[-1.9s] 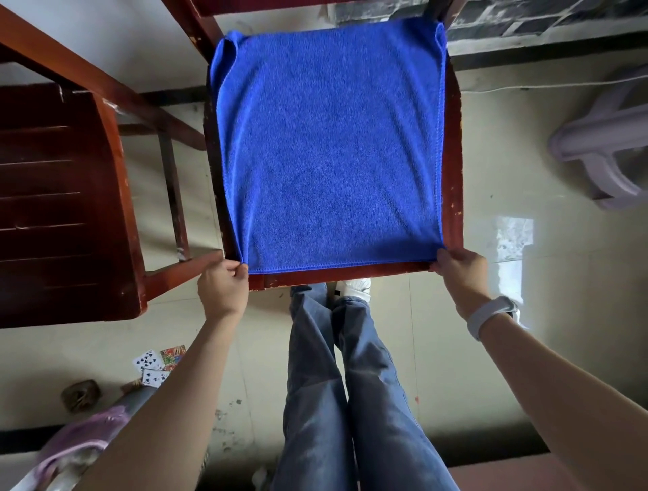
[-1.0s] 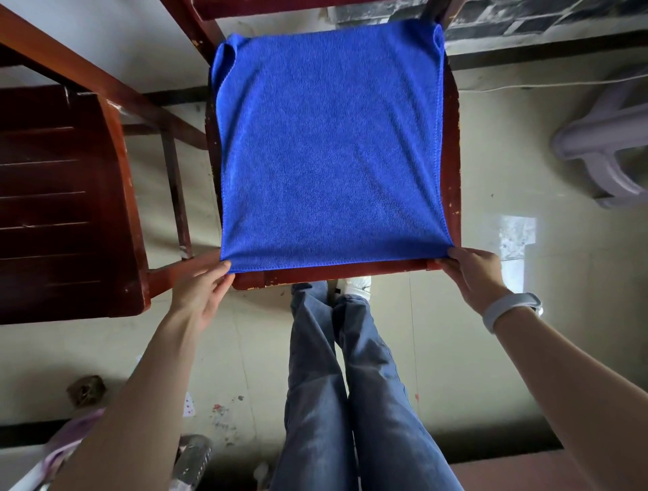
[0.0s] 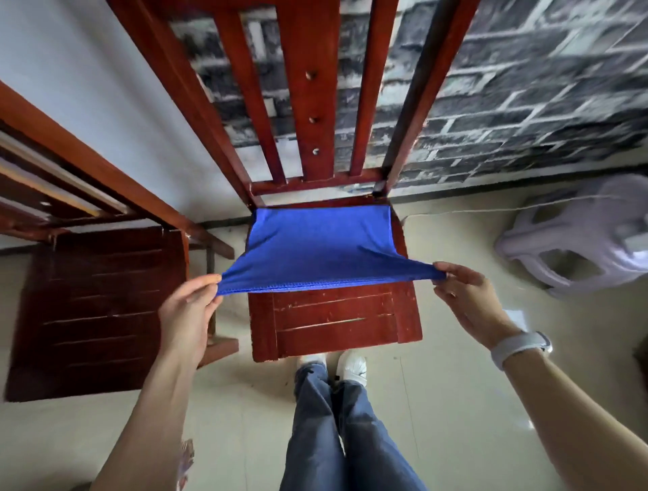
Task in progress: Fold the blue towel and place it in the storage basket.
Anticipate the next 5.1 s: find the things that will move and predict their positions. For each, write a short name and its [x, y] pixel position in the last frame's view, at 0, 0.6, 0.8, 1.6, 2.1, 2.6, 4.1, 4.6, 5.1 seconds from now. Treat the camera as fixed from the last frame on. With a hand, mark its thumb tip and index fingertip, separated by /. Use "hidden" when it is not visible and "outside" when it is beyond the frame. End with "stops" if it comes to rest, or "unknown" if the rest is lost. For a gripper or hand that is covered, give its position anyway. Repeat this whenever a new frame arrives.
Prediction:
blue towel: [324, 251] [345, 275] [340, 294] [354, 353] [328, 267] stops
left hand: [216, 285]/[217, 275] [207, 288]/[205, 261] [201, 301]/[204, 284] [220, 333]/[224, 323] [242, 221]/[241, 215] [250, 222]/[247, 211] [307, 326]/[304, 310] [254, 238]/[254, 241] [252, 226]/[252, 229]
right hand: [440, 285]/[433, 268] [495, 249]/[489, 238] [498, 274]/[493, 265] [475, 306]/[473, 303] [415, 203]/[412, 200] [394, 208]/[401, 198] [380, 292]/[376, 278] [362, 198]/[374, 212] [389, 213]/[383, 212]

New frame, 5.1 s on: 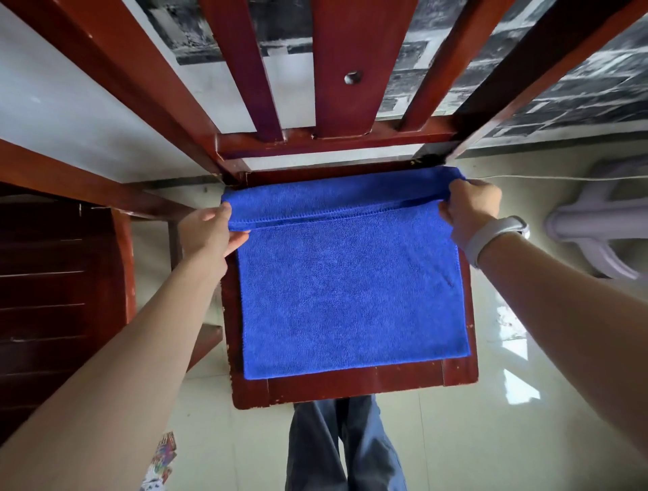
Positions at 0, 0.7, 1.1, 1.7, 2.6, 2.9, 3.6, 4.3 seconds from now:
blue towel: [349, 275] [351, 276] [350, 277] [350, 285] [355, 308] [355, 311] [356, 318] [358, 320]
left hand: [226, 203]/[226, 209] [240, 223]/[239, 225] [224, 218]/[224, 217] [226, 238]/[226, 233] [249, 368]/[254, 364] [245, 367]/[247, 351] [242, 371]/[239, 352] [291, 360]/[284, 325]
right hand: [454, 192]/[446, 190] [452, 196]/[460, 201] [467, 193]/[475, 193] [466, 217]/[466, 214] [473, 348]/[467, 340] [478, 357]/[469, 342] [479, 369]/[473, 358] [420, 359]/[411, 323]

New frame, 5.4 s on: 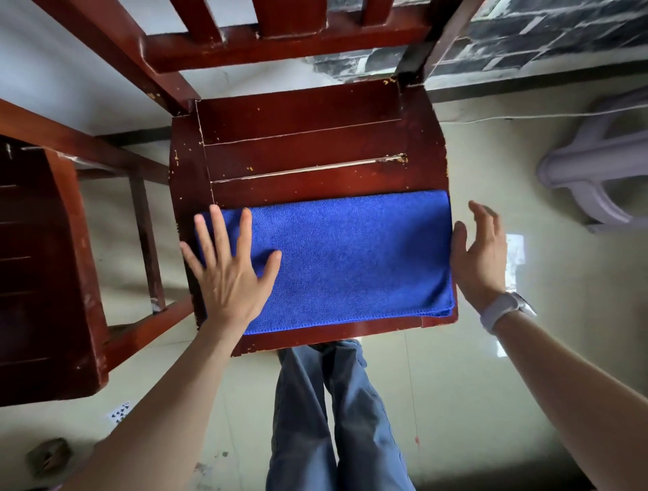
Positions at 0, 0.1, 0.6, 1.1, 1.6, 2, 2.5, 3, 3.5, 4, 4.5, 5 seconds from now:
blue towel: [332, 262] [332, 262] [323, 261] [290, 275] [257, 268] [250, 275] [247, 273] [261, 266] [261, 266] [284, 260] [312, 239] [325, 248]
left hand: [276, 252]/[242, 211] [286, 266]/[257, 223] [312, 313]/[289, 273] [251, 298]/[254, 286] [225, 298]/[219, 295] [211, 331]/[207, 310] [210, 311]/[201, 308] [185, 301]/[177, 285] [229, 245]/[226, 214] [224, 230]/[223, 219] [251, 218]/[249, 224] [265, 219]/[263, 212]
right hand: [460, 223]/[468, 203] [458, 236]/[460, 230] [435, 255]/[435, 268] [349, 257]/[357, 271] [240, 210]/[234, 180] [216, 213]/[217, 206] [227, 228]/[209, 211] [241, 273]/[223, 243] [290, 295]/[296, 259] [339, 261]/[353, 259] [368, 236]/[369, 250] [387, 243]/[384, 242]

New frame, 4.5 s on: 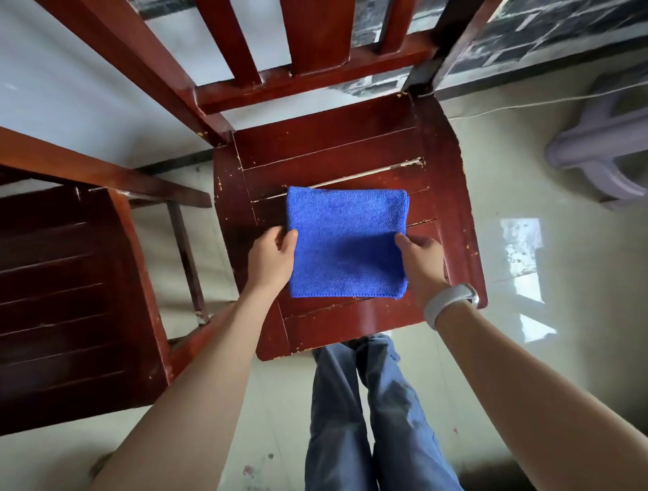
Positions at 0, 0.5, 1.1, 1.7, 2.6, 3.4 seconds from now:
blue towel: [347, 243] [363, 250] outside hidden outside outside
left hand: [292, 230]/[289, 235] [310, 230]/[305, 224] outside unknown
right hand: [398, 235]/[400, 247] [418, 240]/[415, 239] outside unknown

